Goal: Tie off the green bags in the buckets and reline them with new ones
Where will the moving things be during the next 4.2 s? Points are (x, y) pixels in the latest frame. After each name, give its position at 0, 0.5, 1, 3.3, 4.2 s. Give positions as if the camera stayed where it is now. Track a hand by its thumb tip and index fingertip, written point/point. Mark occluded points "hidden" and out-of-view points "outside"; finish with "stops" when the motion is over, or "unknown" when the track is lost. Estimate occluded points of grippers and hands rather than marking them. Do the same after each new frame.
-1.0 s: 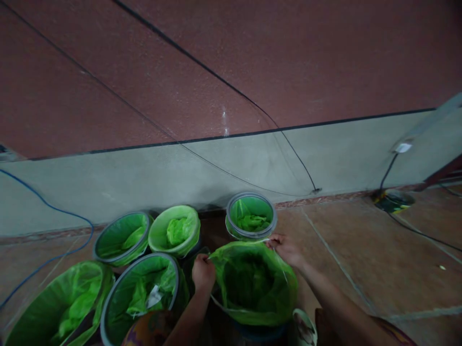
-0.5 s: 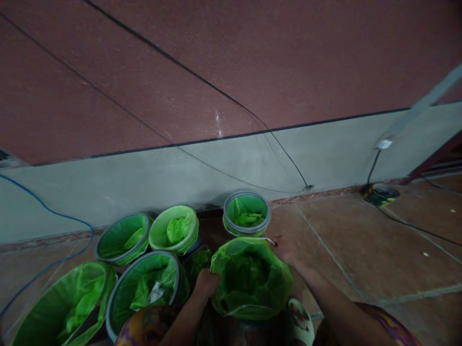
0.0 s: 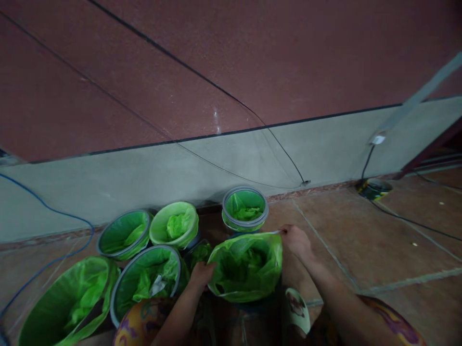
left hand: (216, 265)/(217, 273) (227, 290)/(224, 288) (220, 268)/(223, 271) (213, 256)/(205, 274) (214, 257)/(216, 255)
right hand: (282, 234)/(278, 234) (278, 237)/(274, 238) (276, 236)/(272, 238) (274, 224)/(269, 226) (264, 223)/(262, 227)

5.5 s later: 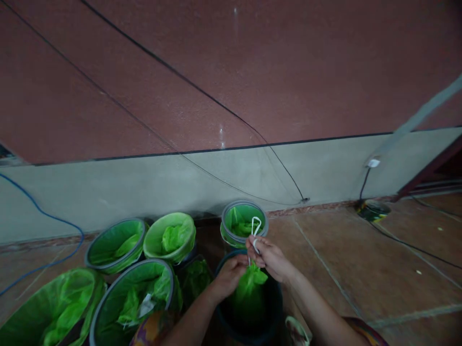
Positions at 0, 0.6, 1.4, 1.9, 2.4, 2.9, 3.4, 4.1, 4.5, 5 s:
left hand: (251, 263)/(257, 260) (255, 273)/(256, 284) (244, 260)/(246, 266) (245, 268)/(252, 270) (243, 262)/(251, 260) (236, 262)/(244, 263) (236, 257)/(234, 266) (251, 262)/(249, 271) (245, 262)/(243, 263) (244, 267)/(245, 267)
right hand: (250, 239)/(248, 250) (255, 238)/(251, 235) (250, 267)/(252, 276) (247, 256)/(238, 257) (246, 262)/(243, 264) (258, 242)/(255, 252) (261, 240)/(266, 256) (246, 252)/(245, 259) (248, 265)/(250, 273) (250, 270)/(251, 276)

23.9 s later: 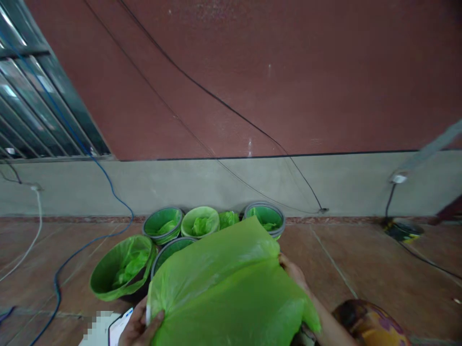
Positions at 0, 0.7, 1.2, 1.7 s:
green drawstring trash bag: (227, 288) (283, 303) (289, 275) (297, 274)
right hand: (275, 262)/(271, 262) (350, 291)/(335, 282) (371, 289)/(352, 272) (398, 278)/(383, 270)

